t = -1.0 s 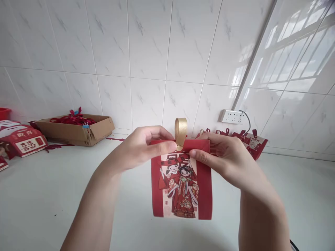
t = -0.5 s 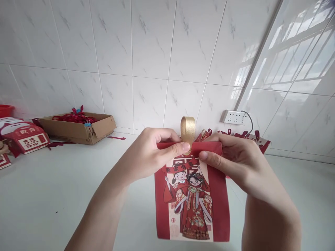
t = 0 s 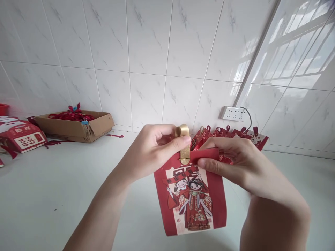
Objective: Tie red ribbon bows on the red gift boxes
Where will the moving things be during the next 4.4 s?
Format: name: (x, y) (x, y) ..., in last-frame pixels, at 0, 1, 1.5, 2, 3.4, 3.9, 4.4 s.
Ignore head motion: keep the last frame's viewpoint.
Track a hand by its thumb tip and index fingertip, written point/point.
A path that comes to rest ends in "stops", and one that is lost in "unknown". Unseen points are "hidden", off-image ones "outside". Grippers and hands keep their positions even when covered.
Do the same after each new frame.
red gift box with wedding couple picture and gold loop: (191, 192) (181, 161) (204, 144) (206, 140) (187, 170) (185, 176) (183, 181)
left hand: (191, 137)/(175, 154) (179, 120)/(176, 127) (197, 157)/(194, 133) (201, 157)/(195, 119) (188, 135)/(178, 139) unknown
right hand: (197, 161)/(197, 167) (201, 133)/(213, 153) unknown

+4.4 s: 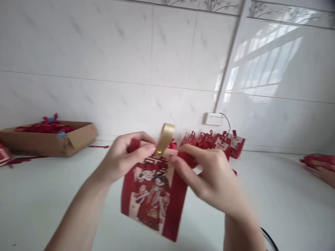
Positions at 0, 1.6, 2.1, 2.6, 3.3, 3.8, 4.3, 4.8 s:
red gift box with wedding couple picture and gold loop: (154, 192) (192, 128) (183, 146) (164, 132) (183, 150) (185, 151) (170, 170) (169, 204)
left hand: (158, 145)/(156, 150) (182, 167)/(180, 129) (176, 159)/(173, 140) (160, 139)/(131, 108) (159, 137)/(173, 152) (166, 143)/(169, 146) (168, 159)/(171, 153) (171, 161)/(170, 164)

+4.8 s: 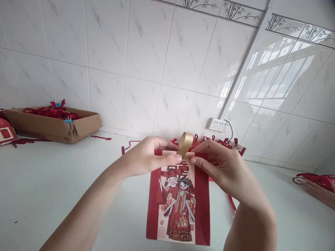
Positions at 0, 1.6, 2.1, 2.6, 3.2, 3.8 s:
red gift box with wedding couple picture and gold loop: (179, 199) (198, 160) (192, 160) (188, 149) (199, 160) (207, 168)
left hand: (184, 159)/(181, 162) (186, 149)/(181, 124) (187, 160)/(173, 124) (179, 145)/(172, 122) (180, 162)/(187, 144) (184, 170)/(194, 150)
right hand: (191, 158)/(191, 159) (195, 141)/(188, 145) unknown

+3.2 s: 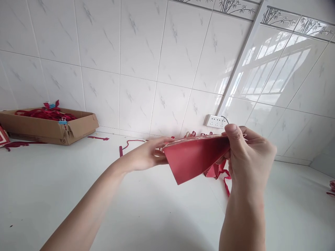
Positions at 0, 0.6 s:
red gift box with wedding couple picture and gold loop: (195, 157) (202, 164)
left hand: (176, 160)/(183, 142) (180, 168)/(190, 147)
right hand: (222, 126)/(226, 141) (238, 133)/(238, 148)

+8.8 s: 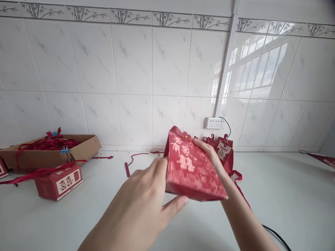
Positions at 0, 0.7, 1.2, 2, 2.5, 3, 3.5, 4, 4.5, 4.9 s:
red floral gift box with Chinese characters and red loop: (193, 167) (198, 202) (195, 217) (203, 216) (201, 217) (200, 217) (206, 216) (205, 178) stops
left hand: (182, 190)/(173, 177) (174, 158)/(172, 159) (181, 153)/(176, 166) (191, 175)/(194, 178) (188, 174)/(192, 182) (193, 177)/(192, 184) (192, 199)/(192, 200) (192, 179)/(195, 183) (186, 182)/(188, 182) (182, 181)/(184, 186)

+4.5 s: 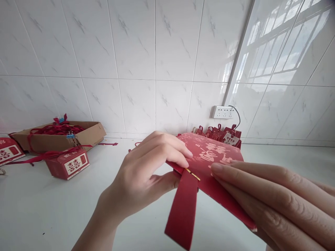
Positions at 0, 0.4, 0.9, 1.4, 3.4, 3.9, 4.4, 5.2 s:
red floral gift box with Chinese characters and red loop: (212, 166) (211, 166) (212, 167) (210, 170) (231, 186) (231, 187) (208, 210) (201, 207)
left hand: (188, 171)/(190, 172) (184, 170)/(185, 176) (186, 170)/(183, 176) (182, 170)/(195, 184) (185, 180)/(193, 201) (191, 182)/(200, 196) (190, 175)/(193, 173) (189, 151)/(193, 149)
right hand: (231, 198)/(214, 185) (232, 201)/(216, 183) (231, 199)/(215, 183) (231, 210)/(216, 189) unknown

